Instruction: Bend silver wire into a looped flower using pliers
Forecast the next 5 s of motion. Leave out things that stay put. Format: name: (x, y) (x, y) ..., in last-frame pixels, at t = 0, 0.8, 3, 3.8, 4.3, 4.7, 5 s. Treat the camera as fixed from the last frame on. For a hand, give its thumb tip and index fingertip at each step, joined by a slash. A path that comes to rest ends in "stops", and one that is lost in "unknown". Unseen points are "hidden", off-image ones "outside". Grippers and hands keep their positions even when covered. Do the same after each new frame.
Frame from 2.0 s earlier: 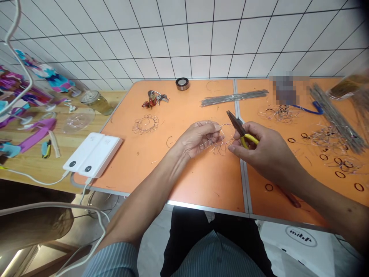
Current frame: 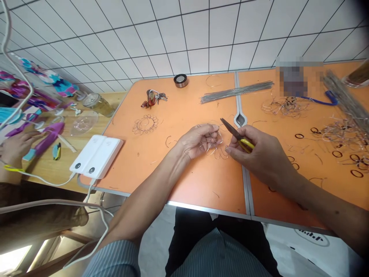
yellow-handled pliers: (242, 140) (270, 130) hidden (246, 134) stops
looped silver wire flower: (218, 145) (225, 141) (226, 150) (225, 150) (223, 150) stops
right hand: (229, 149)/(233, 147) (241, 136)/(248, 134) unknown

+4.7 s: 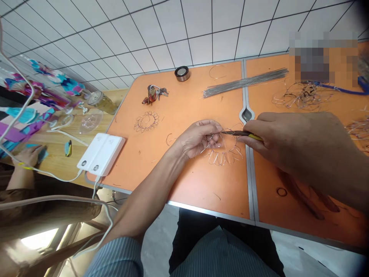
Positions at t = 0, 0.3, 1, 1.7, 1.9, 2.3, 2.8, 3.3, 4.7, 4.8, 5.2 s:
yellow-handled pliers: (250, 135) (251, 133) (247, 134) (245, 134) (243, 134) (248, 132) (246, 131) (246, 133) (244, 105) (269, 106) (255, 176)
looped silver wire flower: (224, 148) (224, 147) (224, 148) (224, 148) (224, 148) (223, 144) (223, 144) (223, 146) (224, 143) (220, 137) (221, 132)
left hand: (223, 129)/(220, 130) (221, 129)/(218, 130) (222, 130)/(218, 130) (222, 130)/(220, 131) (223, 130)/(219, 132) (221, 124)/(216, 128) (224, 125)/(217, 127) (223, 127)/(219, 130) (221, 124)/(216, 129) (217, 121)/(211, 125) (213, 115)/(209, 120)
right hand: (239, 139)/(257, 142) (243, 133)/(259, 142) (238, 134)/(257, 141) (240, 136)/(260, 144) (239, 135)/(259, 145) (242, 132)/(259, 140) (238, 132)/(258, 142) (238, 133)/(260, 142) (232, 109)/(237, 113) (254, 110)/(257, 117) (248, 178)/(253, 174)

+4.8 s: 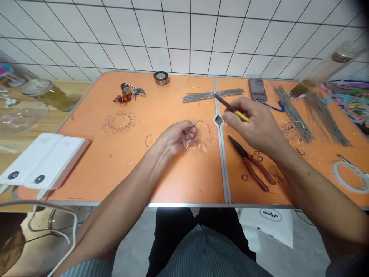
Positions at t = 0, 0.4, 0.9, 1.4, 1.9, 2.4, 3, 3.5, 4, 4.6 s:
yellow-handled pliers: (235, 112) (227, 168) stops
left hand: (197, 123)/(193, 127) (194, 118)/(191, 122) (199, 122)/(196, 125) (201, 124)/(199, 127) (202, 123)/(200, 125) (202, 125)/(201, 127) (204, 125)/(203, 129) (203, 123)/(200, 120) (204, 126)/(201, 125) (205, 129)/(203, 129)
right hand: (226, 115)/(227, 121) (222, 170)/(225, 167) (207, 132)/(209, 133) (209, 134)/(205, 138) (216, 124)/(210, 125) (215, 126)/(210, 127) (216, 124)/(211, 129) (212, 119)/(209, 124) (213, 115)/(210, 121) (211, 116)/(207, 122)

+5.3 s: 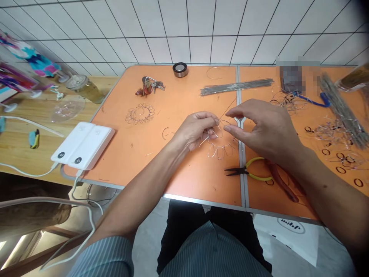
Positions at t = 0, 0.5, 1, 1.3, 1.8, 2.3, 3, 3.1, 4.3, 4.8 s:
looped silver wire flower: (221, 142) (222, 142) (220, 139) (222, 139) (222, 138) (221, 140) (224, 139) (224, 139) (222, 138) (216, 130)
left hand: (219, 122)/(217, 122) (223, 126)/(221, 125) (222, 118)/(216, 117) (222, 115)/(218, 121) (225, 118)/(219, 118) (222, 121)/(221, 119) (219, 123)/(224, 126) (219, 122)/(223, 126) (220, 120)/(221, 126) (212, 107)/(207, 112)
right hand: (227, 124)/(227, 119) (227, 119)/(225, 124) (229, 115)/(227, 119) (231, 114)/(227, 119) (230, 114)/(228, 120) (228, 117)/(225, 122) (229, 116)/(226, 121) (229, 116)/(226, 121) (226, 115)/(223, 120) (225, 108)/(221, 114)

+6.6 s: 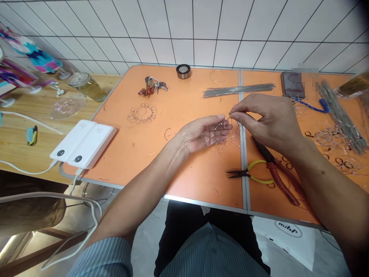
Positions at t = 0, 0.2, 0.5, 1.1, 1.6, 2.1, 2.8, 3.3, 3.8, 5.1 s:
looped silver wire flower: (224, 135) (224, 135) (225, 134) (226, 135) (225, 133) (224, 129) (226, 130) (228, 129) (229, 127) (228, 132)
left hand: (228, 115)/(226, 122) (231, 116)/(228, 122) (229, 113)/(226, 123) (224, 113)/(224, 118) (221, 117)/(220, 115) (223, 112)/(218, 116) (228, 121)/(225, 115) (227, 131)/(229, 116) (231, 117)/(227, 114) (229, 117)/(222, 121)
right hand: (234, 112)/(229, 120) (234, 112)/(229, 120) (233, 112)/(229, 119) (235, 111)/(230, 119) (235, 111)/(231, 119) (238, 107)/(234, 117) (241, 104)/(233, 115) (239, 105)/(232, 114) (242, 104)/(233, 115) (237, 109)/(232, 116)

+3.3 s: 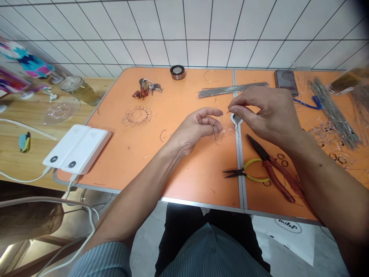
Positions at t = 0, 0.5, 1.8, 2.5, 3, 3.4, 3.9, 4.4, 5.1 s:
looped silver wire flower: (222, 129) (222, 127) (222, 132) (221, 132) (221, 133) (218, 135) (216, 135) (213, 133) (214, 131)
left hand: (221, 131)/(222, 116) (224, 117)/(220, 113) (222, 116)/(216, 121) (221, 109)/(216, 118) (223, 114)/(219, 119) (220, 116)/(217, 116) (218, 117)/(215, 115) (220, 119)/(214, 113) (217, 115)/(210, 109)
right hand: (232, 105)/(226, 114) (234, 104)/(226, 114) (230, 109)/(225, 115) (231, 108)/(227, 113) (228, 111)/(224, 116) (225, 114)/(221, 119) (222, 116)/(218, 122) (224, 117)/(218, 123) (230, 129)/(224, 134)

